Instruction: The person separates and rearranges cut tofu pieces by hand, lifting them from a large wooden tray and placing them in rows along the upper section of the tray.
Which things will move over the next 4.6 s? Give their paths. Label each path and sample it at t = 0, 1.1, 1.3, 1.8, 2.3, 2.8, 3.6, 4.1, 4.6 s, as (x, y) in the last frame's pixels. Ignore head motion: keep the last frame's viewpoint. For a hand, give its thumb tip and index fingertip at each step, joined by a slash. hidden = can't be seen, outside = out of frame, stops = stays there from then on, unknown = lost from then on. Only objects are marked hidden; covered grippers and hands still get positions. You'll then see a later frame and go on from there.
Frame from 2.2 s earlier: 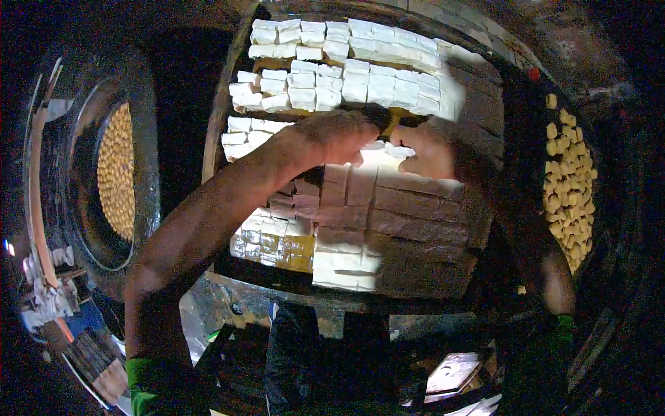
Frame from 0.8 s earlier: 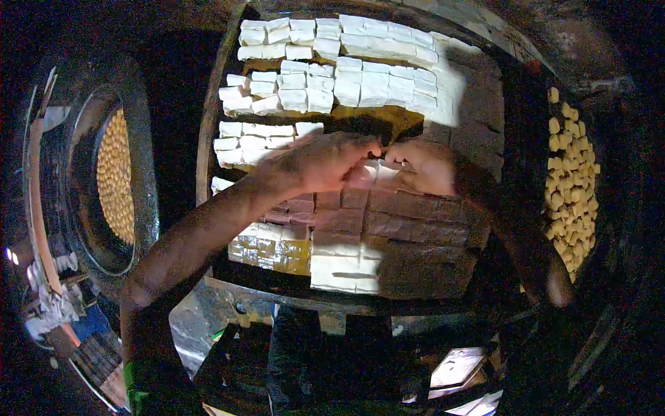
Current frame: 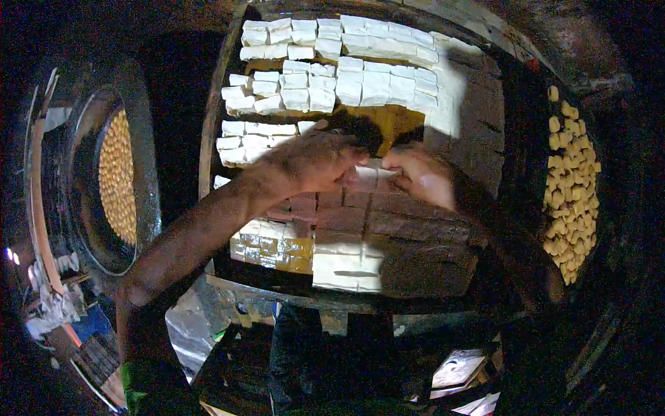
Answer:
batch of white tofu pieces: (374, 175) (370, 178) (375, 177) (380, 167) (376, 195) (375, 199) (374, 202) (371, 216) (373, 210)
left hand: (355, 172)/(360, 159) (352, 181)/(364, 155) (352, 192)/(369, 159) (381, 181)/(367, 153) (367, 212)/(360, 187) (371, 216)/(364, 169) (373, 228)/(359, 183) (361, 234)/(368, 201) (367, 232)/(370, 189)
right hand: (397, 180)/(388, 163) (390, 187)/(389, 164) (394, 184)/(389, 169) (390, 186)/(387, 149) (377, 225)/(380, 185) (388, 185)/(390, 184) (388, 193)/(383, 181) (380, 231)/(377, 209) (377, 234)/(376, 206)

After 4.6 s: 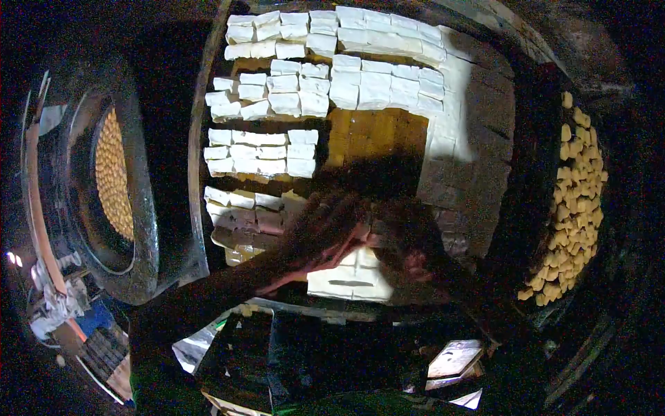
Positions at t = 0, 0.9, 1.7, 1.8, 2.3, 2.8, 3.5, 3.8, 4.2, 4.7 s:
batch of white tofu pieces: (369, 225) (384, 140) (377, 156) (377, 156) (385, 163) stops
yellowish-white tofu cube: hidden hidden hidden hidden (411, 132) (411, 130) (418, 136) (422, 142) (449, 126) (444, 133)
left hand: (361, 246)/(366, 203) (370, 169)/(386, 109) (362, 172)/(380, 119) (362, 173)/(380, 119) (391, 131)/(399, 110) (389, 131)/(396, 113) (407, 141)/(408, 117) (404, 142)/(410, 117) (400, 135)/(410, 109) (398, 132)/(407, 109)
right hand: (372, 247)/(373, 216) (382, 168)/(388, 115) (393, 166)/(400, 114) (402, 165)/(405, 116) (419, 134)/(410, 114) (410, 142)/(403, 115) (413, 152)/(405, 119) (420, 158)/(411, 120) (445, 126)/(433, 113) (453, 129)/(440, 116)

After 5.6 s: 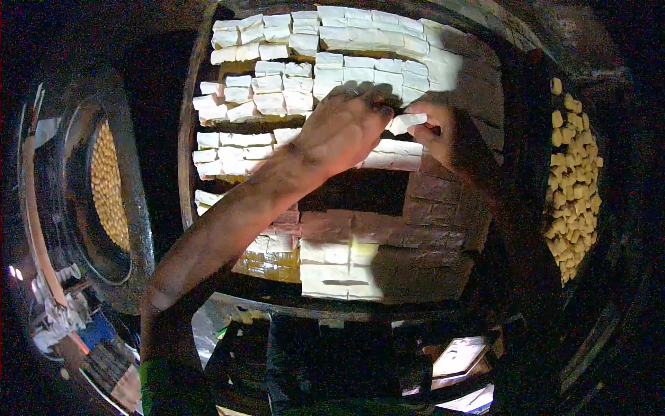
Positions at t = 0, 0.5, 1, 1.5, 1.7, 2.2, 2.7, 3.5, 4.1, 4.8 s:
yellowish-white tofu cube: (410, 122) (408, 136) stops
batch of white tofu pieces: (350, 245) (350, 245) (350, 245) (351, 246) (352, 246) (351, 242) (355, 249) (353, 255) (340, 253) (346, 264)
left hand: (378, 123)/(387, 110) (386, 158)/(389, 121) (375, 172)/(393, 127) (321, 224)/(329, 205) (326, 228)/(331, 215) (334, 231)/(332, 221) (347, 241)/(349, 230) (339, 258)/(338, 246) (317, 245)/(322, 229) (333, 274)/(340, 244)
right hand: (411, 131)/(409, 111) (406, 150)/(409, 122) (404, 142)/(401, 124) (371, 222)/(371, 204) (369, 221)/(370, 201) (380, 238)/(379, 212) (376, 246)/(368, 224) (378, 260)/(375, 243) (345, 261)/(346, 235) (348, 267)/(350, 240)

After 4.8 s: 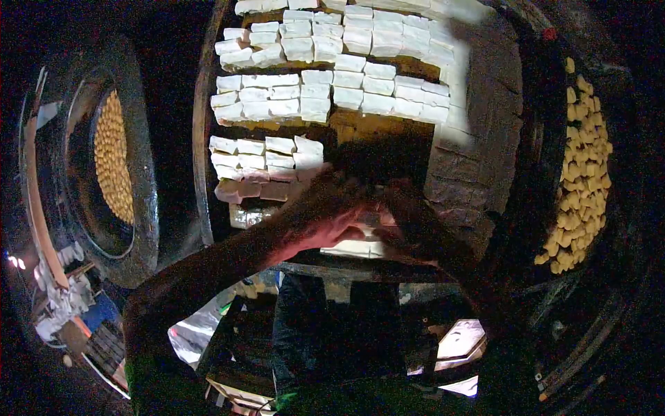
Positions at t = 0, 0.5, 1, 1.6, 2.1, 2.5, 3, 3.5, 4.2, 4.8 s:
batch of white tofu pieces: (371, 216) (381, 217) (384, 217) (376, 228) (375, 233) (372, 228) (373, 237) (372, 245) (377, 228) (380, 203)
left hand: (357, 227)/(367, 193) (369, 229)/(390, 195) (368, 238)/(391, 208) (373, 242)/(367, 215) (378, 269)/(375, 229) (373, 248)/(355, 207) (372, 257)/(355, 222) (368, 270)/(364, 229) (376, 253)/(367, 211) (364, 220)/(376, 188)
right hand: (372, 221)/(374, 193) (398, 234)/(400, 198) (396, 238)/(397, 192) (378, 250)/(380, 199) (377, 258)/(379, 209) (378, 258)/(382, 211) (378, 260)/(381, 214) (373, 264)/(372, 219) (383, 243)/(380, 197) (384, 219)/(385, 174)

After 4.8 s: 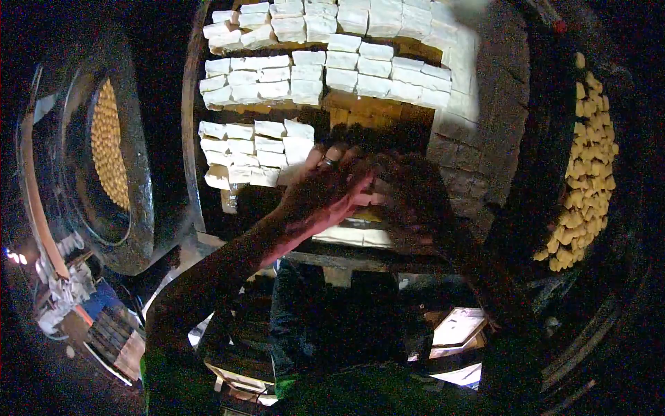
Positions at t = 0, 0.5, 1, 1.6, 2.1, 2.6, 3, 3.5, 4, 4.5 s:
batch of white tofu pieces: (374, 190) (377, 186) (365, 191) (365, 191) (365, 191) (358, 190) (359, 186) (361, 184) (362, 183) (367, 177)
white tofu cube: hidden (391, 166) (397, 153) (422, 142) (403, 160) (408, 161) (407, 157) (390, 165) stops
left hand: (357, 207)/(371, 174) (367, 201)/(369, 158) (374, 161)/(383, 136) (343, 127)/(339, 109) (335, 145)/(333, 122) (342, 180)/(357, 160) (344, 177)/(358, 157) (338, 173)/(351, 154) (337, 184)/(347, 159) (325, 241)/(330, 228)
right hand: (378, 206)/(381, 160) (390, 192)/(392, 148) (390, 162)/(388, 139) (421, 153)/(420, 120) (399, 171)/(398, 137) (409, 166)/(399, 137) (417, 170)/(413, 145) (393, 175)/(395, 159) (394, 184)/(390, 168) (369, 246)/(369, 232)

